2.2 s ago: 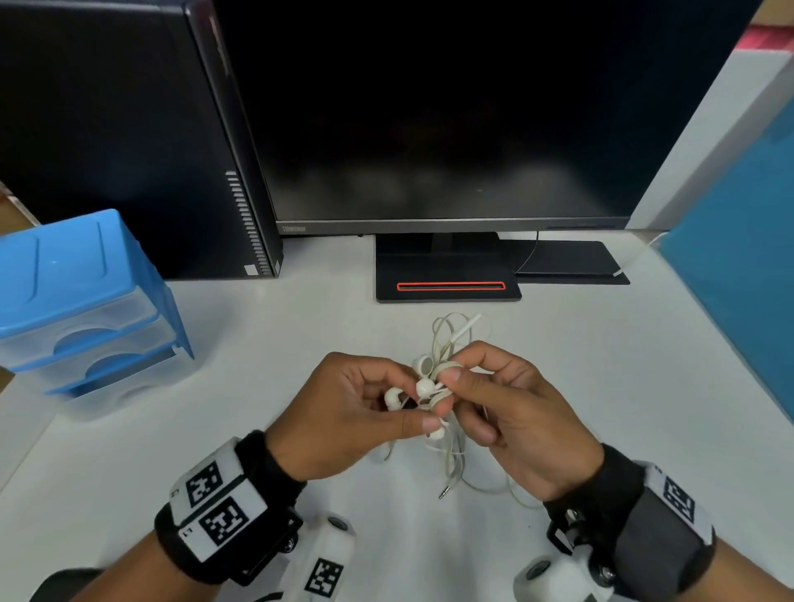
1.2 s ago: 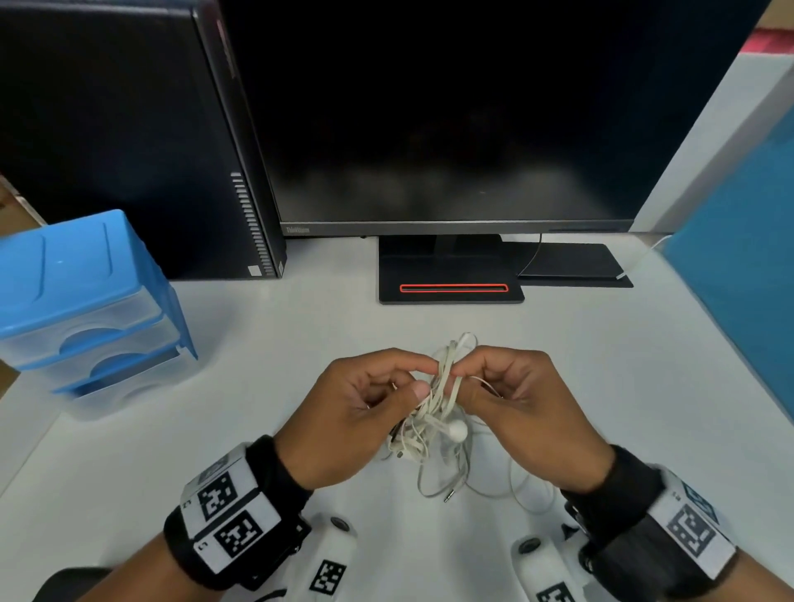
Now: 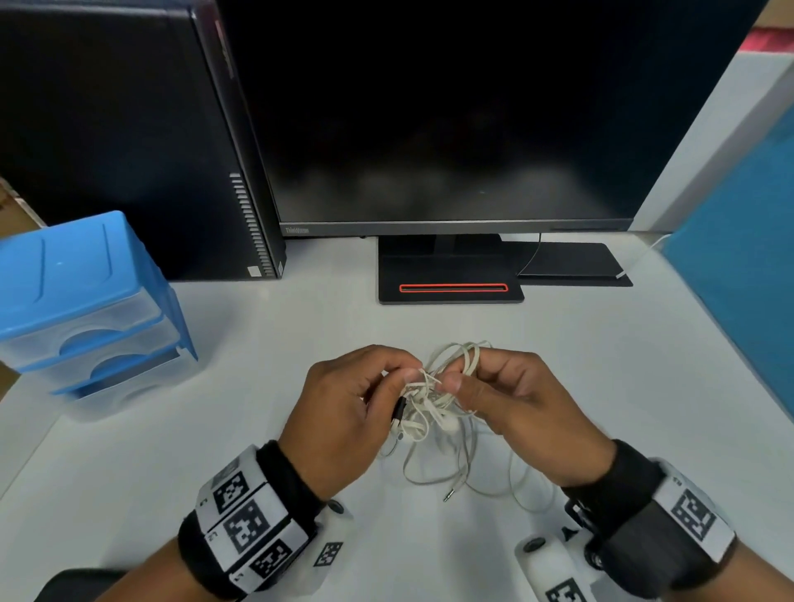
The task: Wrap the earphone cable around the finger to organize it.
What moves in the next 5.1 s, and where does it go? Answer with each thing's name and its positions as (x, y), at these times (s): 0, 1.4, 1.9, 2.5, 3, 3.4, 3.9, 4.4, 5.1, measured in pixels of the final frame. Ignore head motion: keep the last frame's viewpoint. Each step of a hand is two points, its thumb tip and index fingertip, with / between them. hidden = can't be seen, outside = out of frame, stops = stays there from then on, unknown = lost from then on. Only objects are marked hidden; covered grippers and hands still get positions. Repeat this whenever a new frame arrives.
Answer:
tangled bundle of white earphones: (434, 411) (439, 419) (439, 427) (439, 427) (444, 437) (437, 445) (421, 456) (417, 447) (429, 405)
left hand: (410, 369)/(419, 375) (421, 363)/(433, 375) (426, 387)/(431, 390) (437, 404)/(440, 408) (448, 418)/(457, 404) (432, 418)/(442, 434) (421, 425)/(427, 441) (411, 410)/(418, 424) (374, 368)/(374, 397)
right hand: (450, 380)/(441, 394) (452, 392)/(458, 399) (439, 387)/(452, 407) (457, 423)/(455, 417) (440, 397)/(440, 416) (443, 411)/(420, 404) (435, 434)/(431, 436) (436, 430)/(437, 430) (443, 403)/(443, 397)

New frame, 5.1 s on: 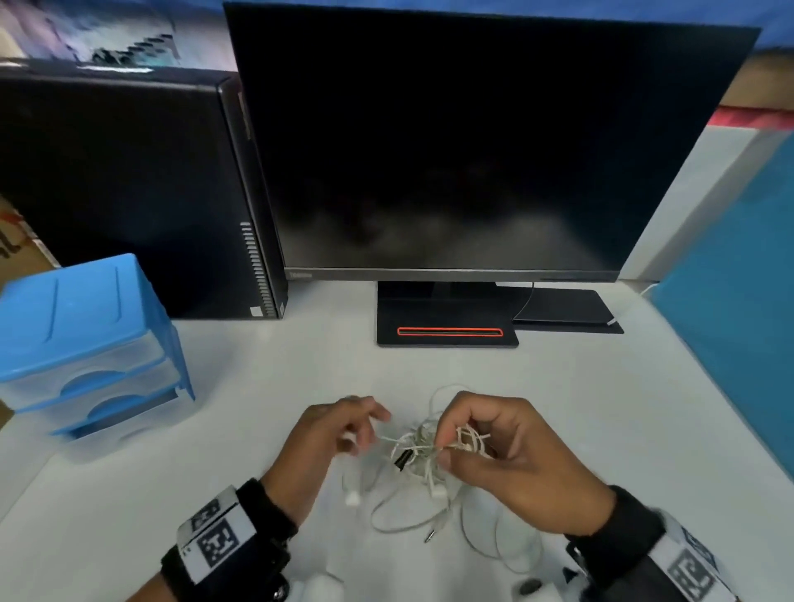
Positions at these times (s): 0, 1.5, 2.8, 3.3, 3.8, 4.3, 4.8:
tangled bundle of white earphones: (424, 457) (444, 473) (436, 494) (457, 492) (450, 484) (431, 484) (444, 472)
left hand: (371, 417)/(371, 446) (445, 467)/(424, 460) (430, 505)/(433, 501) (451, 488)/(454, 495) (467, 512)/(452, 481) (462, 521)/(448, 486) (449, 476)/(449, 456)
right hand: (438, 456)/(438, 450) (462, 437)/(450, 429) (567, 370)/(551, 376) (460, 474)/(455, 482) (468, 448)/(463, 459) (453, 465)/(442, 470) (463, 451)/(456, 461)

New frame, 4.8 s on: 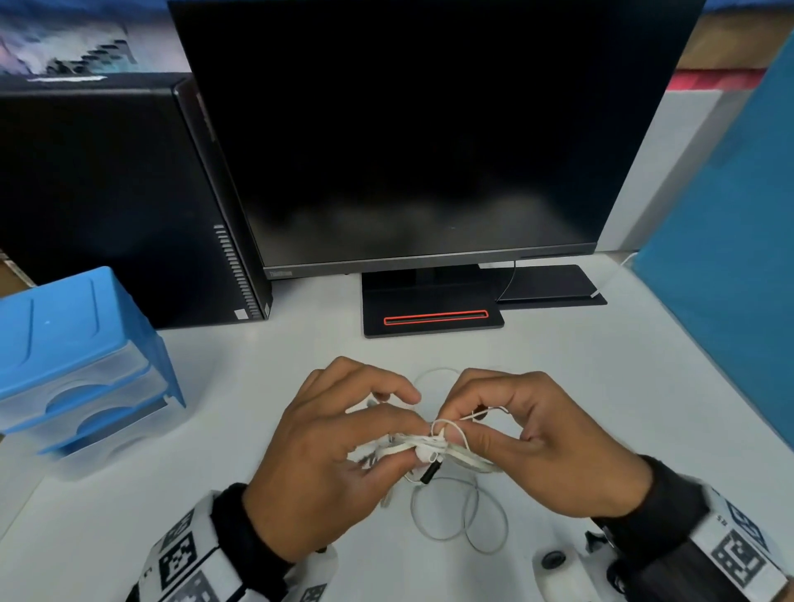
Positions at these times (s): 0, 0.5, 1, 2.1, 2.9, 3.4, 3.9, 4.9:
tangled bundle of white earphones: (427, 451) (430, 426) (423, 435) (416, 457) (422, 429) (419, 438) (358, 408) (345, 395)
left hand: (432, 454)/(430, 435) (411, 425)/(414, 427) (427, 453)/(409, 431) (432, 478)/(426, 448) (392, 424)/(404, 423) (414, 429)/(418, 408) (315, 367)/(323, 369) (313, 383)/(321, 381)
right hand: (445, 428)/(438, 439) (449, 408)/(441, 416) (446, 408)/(435, 417) (436, 430)/(431, 443) (446, 403)/(441, 415) (436, 404)/(437, 407) (559, 300)/(557, 305) (379, 390)/(376, 357)

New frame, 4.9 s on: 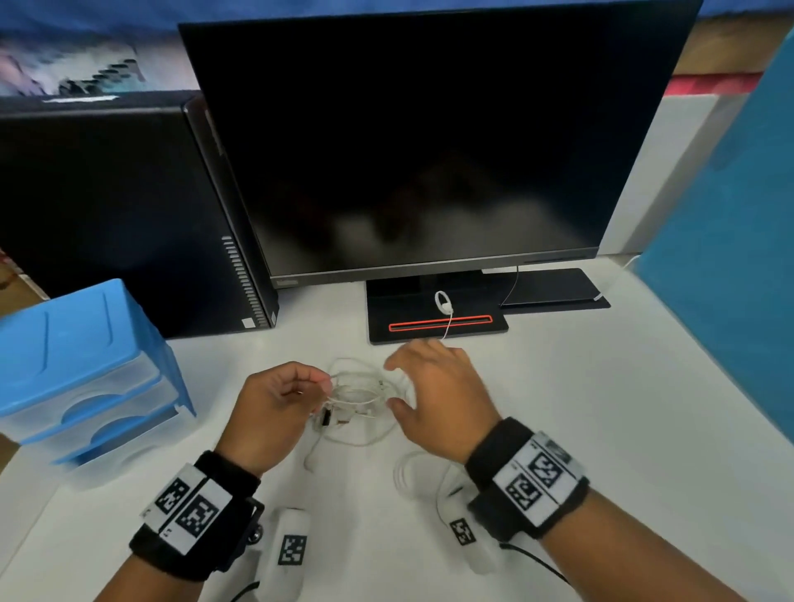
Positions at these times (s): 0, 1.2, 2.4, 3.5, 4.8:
tangled bundle of white earphones: (352, 402) (387, 385) (430, 449) (426, 445) (422, 414)
left hand: (320, 391)/(328, 388) (410, 395)/(407, 380) (409, 406)/(416, 435) (438, 452)/(426, 443) (405, 403)/(386, 399)
right hand: (386, 396)/(382, 364) (485, 304)/(529, 340) (447, 414)/(439, 421) (439, 400)/(433, 416) (481, 381)/(459, 380)

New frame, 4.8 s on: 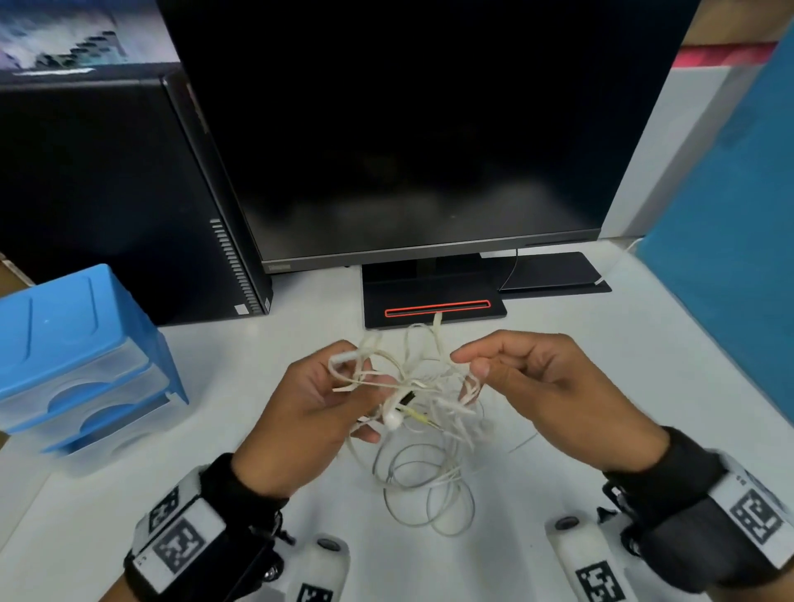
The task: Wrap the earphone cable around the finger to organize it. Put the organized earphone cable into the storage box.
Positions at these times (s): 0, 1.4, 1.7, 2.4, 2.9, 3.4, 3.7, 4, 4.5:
tangled bundle of white earphones: (416, 400) (401, 434) (409, 449) (398, 456) (399, 454) (314, 417) (282, 404) (257, 393) (234, 391)
single white earphone cable: hidden hidden hidden hidden hidden hidden hidden (604, 391) (574, 390)
left hand: (398, 389)/(379, 385) (419, 406)/(421, 407) (432, 430)/(448, 396) (416, 406)/(418, 434) (417, 408)/(413, 420) unknown
right hand: (477, 366)/(454, 365) (465, 376)/(452, 367) (449, 405)/(438, 410) (450, 401)/(457, 417) (480, 362)/(489, 380) unknown

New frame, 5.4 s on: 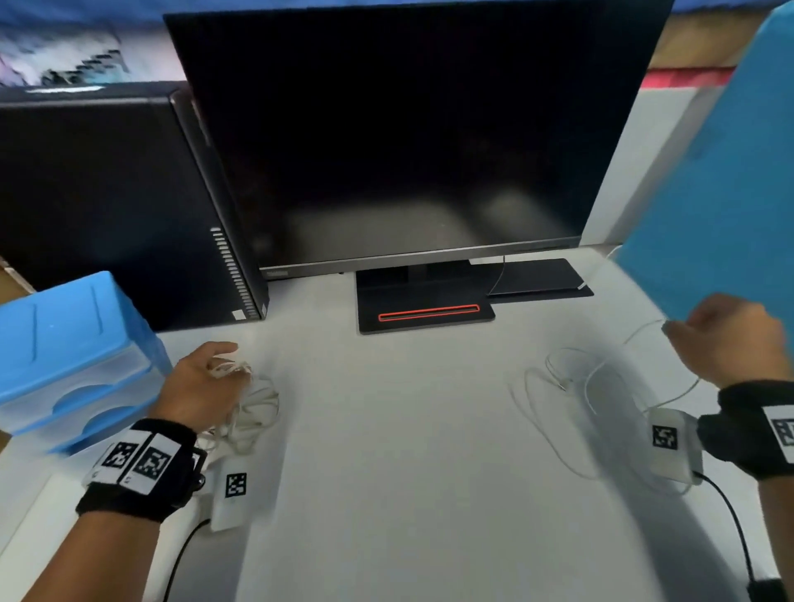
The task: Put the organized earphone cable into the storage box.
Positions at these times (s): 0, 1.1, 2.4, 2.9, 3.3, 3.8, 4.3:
single white earphone cable: (589, 397) (596, 375) (558, 404) (568, 404) (553, 403) (448, 449) (438, 476)
left hand: (246, 372)/(245, 353) (409, 385)/(406, 423) (382, 362)/(408, 378) (414, 390)/(418, 439) (402, 373)/(420, 398) (412, 398)/(447, 415) (400, 388)/(422, 419)
right hand: (670, 328)/(689, 336) (473, 351)/(473, 362) (427, 404)/(419, 417) (456, 367)/(447, 376) (432, 426)/(425, 434) (455, 357)/(442, 374) (452, 363)/(438, 379)

